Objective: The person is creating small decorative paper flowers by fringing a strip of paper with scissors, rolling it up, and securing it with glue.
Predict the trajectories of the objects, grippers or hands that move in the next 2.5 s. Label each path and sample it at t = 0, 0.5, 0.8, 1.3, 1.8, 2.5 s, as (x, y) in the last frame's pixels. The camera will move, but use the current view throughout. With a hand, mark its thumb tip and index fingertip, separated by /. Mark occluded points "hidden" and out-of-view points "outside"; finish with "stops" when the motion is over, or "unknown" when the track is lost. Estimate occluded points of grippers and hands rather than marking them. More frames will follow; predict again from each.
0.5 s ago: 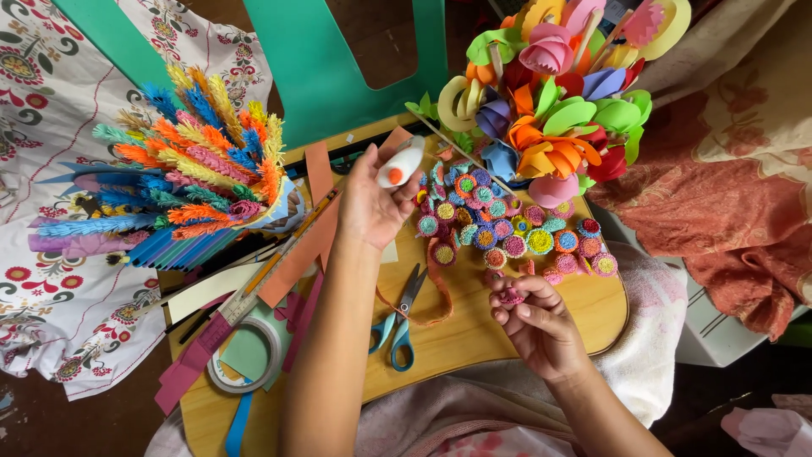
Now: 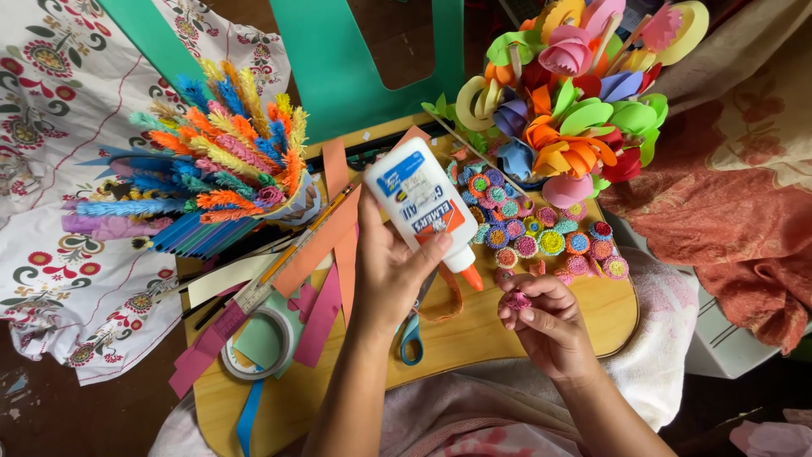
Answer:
white Elmer's glue bottle: (422, 206) (339, 262) (334, 279) (328, 274) stops
small pink rolled paper flower: (518, 302) (490, 298) (467, 297) (454, 299) stops
left hand: (443, 241)/(392, 169) (373, 291)/(338, 248) (359, 308)/(328, 269) (350, 300)/(322, 265) stops
right hand: (523, 315)/(528, 292) (490, 315)/(498, 291) (463, 314)/(471, 282) (447, 318)/(455, 292) (444, 320)/(452, 291) (441, 320)/(449, 291)

